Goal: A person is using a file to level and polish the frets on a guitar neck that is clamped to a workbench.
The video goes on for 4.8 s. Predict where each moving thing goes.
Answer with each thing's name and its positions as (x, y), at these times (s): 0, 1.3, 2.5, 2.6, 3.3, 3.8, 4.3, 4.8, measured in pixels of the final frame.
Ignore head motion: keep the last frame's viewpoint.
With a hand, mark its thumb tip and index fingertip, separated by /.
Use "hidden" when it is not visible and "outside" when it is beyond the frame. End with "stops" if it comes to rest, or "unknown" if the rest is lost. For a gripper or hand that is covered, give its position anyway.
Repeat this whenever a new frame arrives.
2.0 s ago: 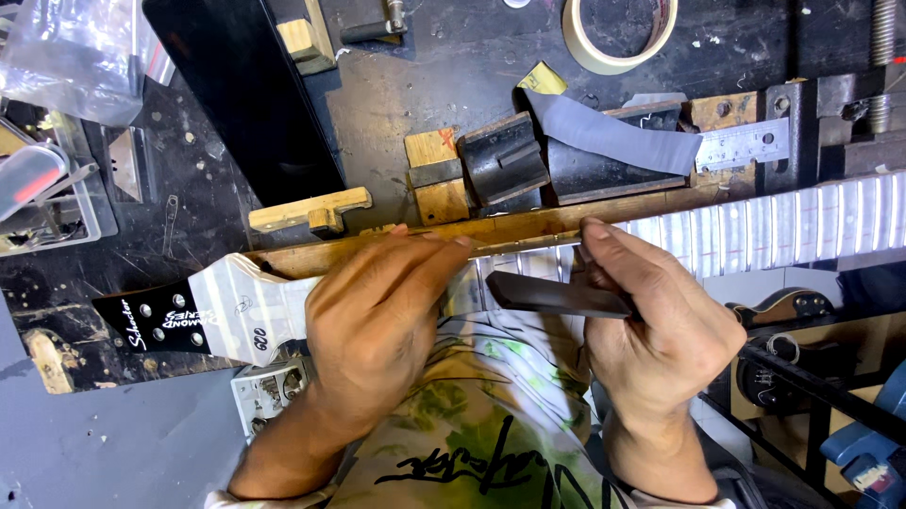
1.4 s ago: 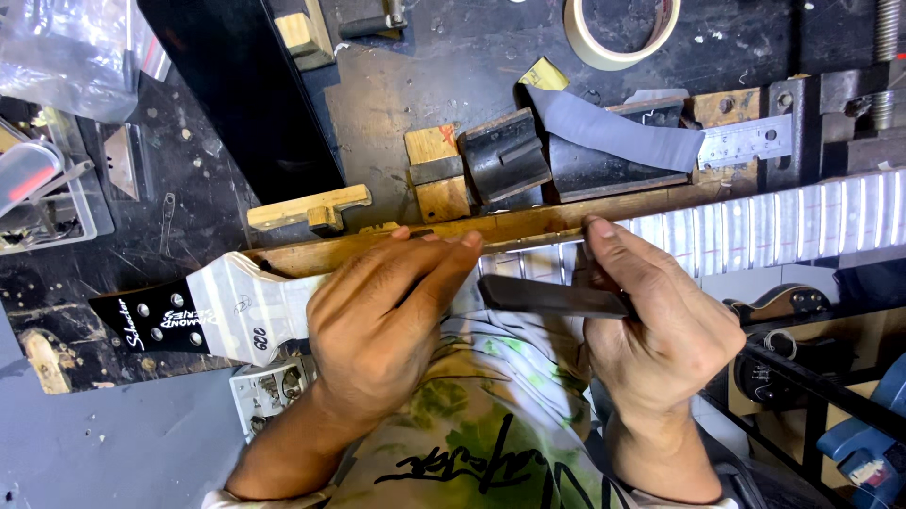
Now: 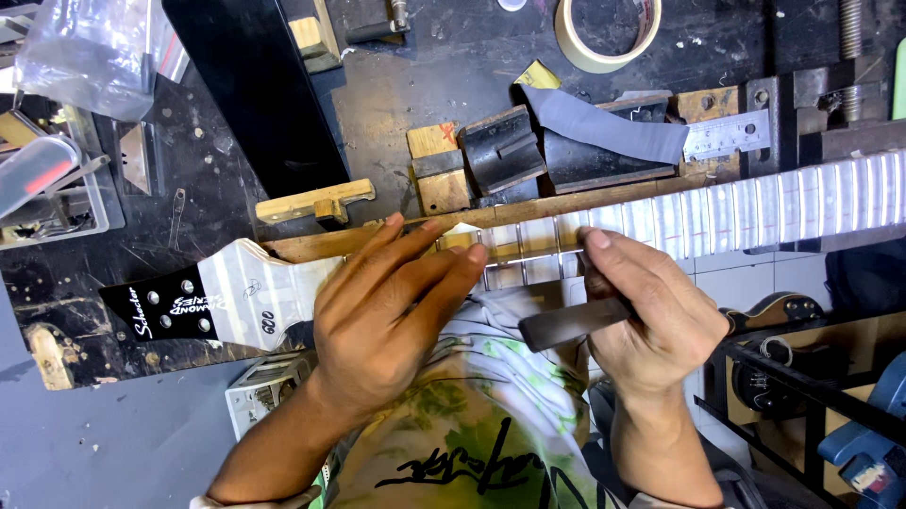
flat metal file with red handle: (580, 320) (618, 390) (633, 400) (634, 402) (611, 242) (597, 253) (590, 284) (611, 318)
long steel ruler piece: (535, 256) (537, 280) (537, 290) (537, 291) (581, 215) (573, 218) (577, 228) (573, 237)
left hand: (477, 277)/(480, 264) (485, 301)/(479, 290) (484, 313)/(480, 306) (485, 315)/(480, 307) (478, 230)/(507, 217) (479, 230)/(510, 225) (471, 239)/(515, 236) (506, 251)/(517, 247)
right hand: (583, 253)/(595, 243) (594, 280)/(599, 280) (602, 287)/(601, 289) (602, 287)/(601, 289) (619, 220)/(632, 202) (631, 213)/(629, 206) (632, 231)/(633, 217) (657, 243)/(639, 222)

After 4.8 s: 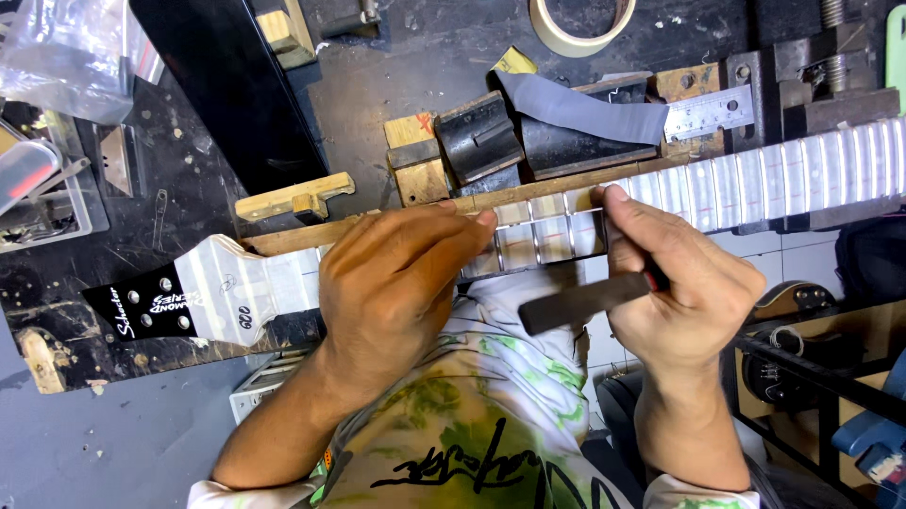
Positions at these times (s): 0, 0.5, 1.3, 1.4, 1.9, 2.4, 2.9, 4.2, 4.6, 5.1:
flat metal file with red handle: (590, 300) (586, 321) (594, 332) (586, 330) (602, 365) (603, 366) (610, 369) (575, 163) (670, 150) hidden
long steel ruler piece: (546, 218) (553, 242) (553, 247) (552, 248) (556, 261) (555, 260) (556, 263) (526, 173) (476, 134) (476, 134)
gray sandpaper strip: (578, 112) (578, 112) (578, 112) (578, 112) (578, 112) (578, 112) (578, 112) (578, 112) (562, 121) (569, 122)
left hand: (478, 234)/(487, 228) (488, 263)/(494, 253) (476, 267)/(493, 256) (481, 271)/(492, 260) (490, 287)/(498, 279) (492, 285)/(495, 276) (492, 293)/(500, 281) (519, 279)/(519, 265) (513, 275)/(515, 266) (513, 271)/(518, 257)
right hand: (635, 221)/(613, 200) (614, 246)/(619, 227) (619, 237)/(618, 228) (615, 243)/(617, 229) (615, 274)/(617, 252) (607, 270)/(615, 254) (614, 274)/(615, 256) (649, 180)/(618, 142) (646, 154)/(612, 157) outside

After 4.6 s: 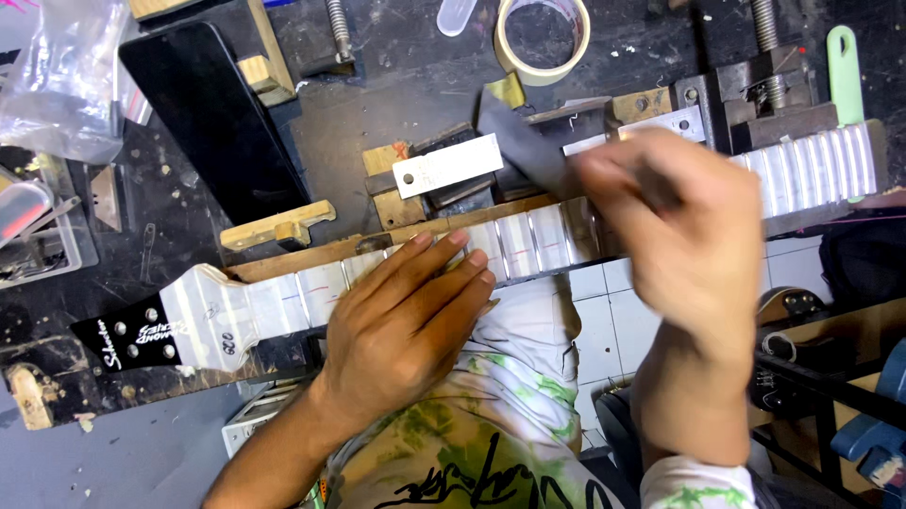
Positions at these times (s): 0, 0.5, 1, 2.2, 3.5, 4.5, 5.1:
flat metal file with red handle: (623, 173) hidden hidden (379, 122) (634, 111) (611, 336) (587, 206)
long steel ruler piece: (449, 165) (449, 165) (449, 165) (400, 196) (389, 208) stops
short steel ruler piece: (665, 129) (665, 129) (665, 129) (665, 129) (647, 137) (583, 300) (567, 248)
right hand: (602, 177)/(572, 180) outside (764, 419)/(810, 459) (432, 160)/(444, 180) (694, 138)/(671, 102) (606, 311)/(597, 305) (571, 260)/(572, 265)

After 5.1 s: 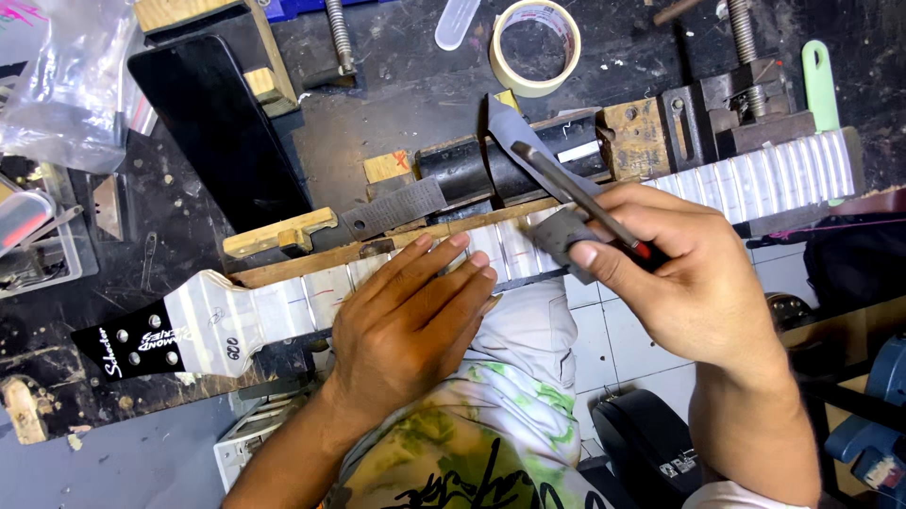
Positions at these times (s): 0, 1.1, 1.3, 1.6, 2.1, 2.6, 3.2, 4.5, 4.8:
flat metal file with red handle: (585, 202) (637, 91) (738, 84) (754, 99) (656, 163) (586, 190) (549, 230) (532, 244) (535, 245)
short steel ruler piece: (566, 243) (592, 161) (602, 179) (585, 210) (529, 256) (565, 230) (557, 203) stops
left hand: (487, 290)/(491, 277) (494, 285)/(493, 276) (498, 291)/(492, 274) (499, 289)/(495, 272) (506, 274)/(513, 242) (522, 240)/(509, 239) (488, 229)/(498, 229) (485, 231)/(512, 214) (483, 233)/(511, 217)
right hand: (570, 254)/(572, 259) (599, 173)/(626, 130) (612, 200)/(631, 141) (605, 227)/(642, 195) (556, 250)/(571, 241) (570, 221)/(574, 206) (583, 211)/(583, 199) (616, 242)/(580, 208) (610, 226)/(581, 208)

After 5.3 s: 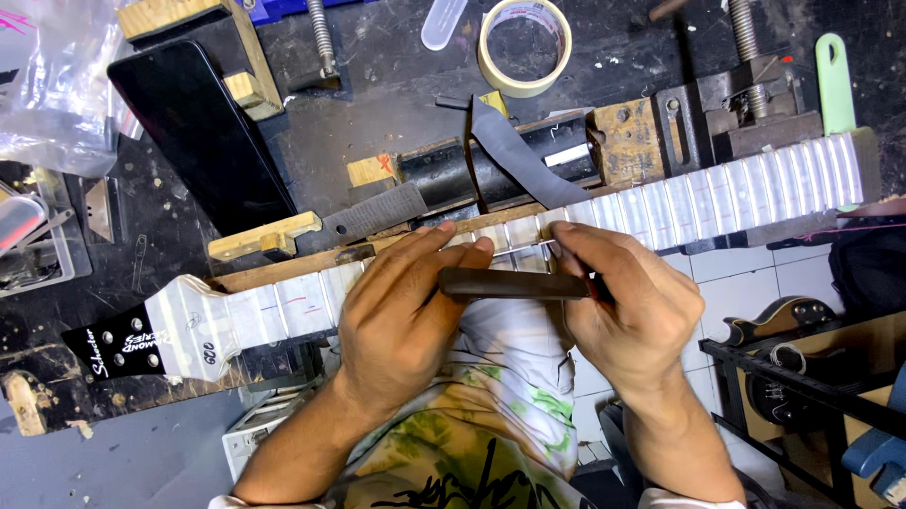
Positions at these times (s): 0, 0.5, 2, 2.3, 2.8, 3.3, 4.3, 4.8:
flat metal file with red handle: (520, 284) (516, 290) (558, 337) (561, 344) (572, 370) (564, 375) (548, 234) (542, 237)
short steel ruler piece: (521, 247) (519, 246) (528, 266) (529, 268) (532, 281) (530, 283) (548, 208) (547, 209)
left hand: (480, 271)/(484, 253) (480, 264)/(485, 244) (485, 286)/(494, 272) (482, 291)/(493, 275) (487, 304)/(494, 292) (481, 310)/(493, 289) (457, 247)/(505, 217) (454, 248)/(515, 214)
right hand: (570, 250)/(565, 237) (568, 245)/(560, 239) (564, 264)/(572, 261) (563, 277)/(573, 265) (570, 291)/(576, 279) (565, 285)/(575, 281) (604, 206)/(591, 191) (619, 221)/(586, 196)

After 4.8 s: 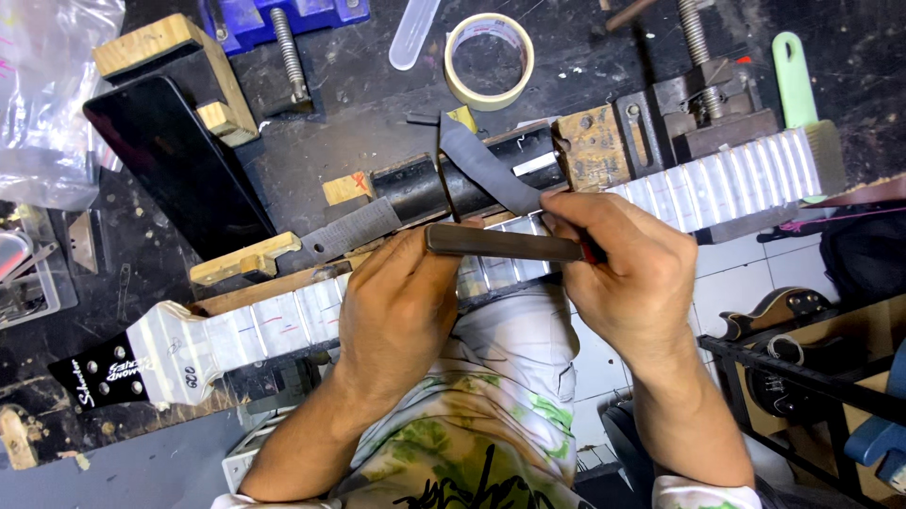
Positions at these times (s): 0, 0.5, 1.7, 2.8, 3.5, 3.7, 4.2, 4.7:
flat metal file with red handle: (510, 245) (507, 248) (516, 289) (528, 324) (523, 324) (526, 325) (524, 326) (524, 332)
short steel ruler piece: (512, 218) (512, 223) (521, 252) (528, 276) stops
left hand: (426, 260)/(481, 224) (446, 242)/(479, 219) (475, 278)/(489, 263) (482, 291)/(498, 284) (491, 291)/(497, 289) (487, 291)/(499, 286) (480, 301)/(498, 286) (482, 306)/(498, 285)
right hand: (582, 226)/(549, 203) (590, 239)/(548, 212) (582, 253)/(555, 238) (590, 271)/(560, 257) (600, 284)/(560, 259) stops

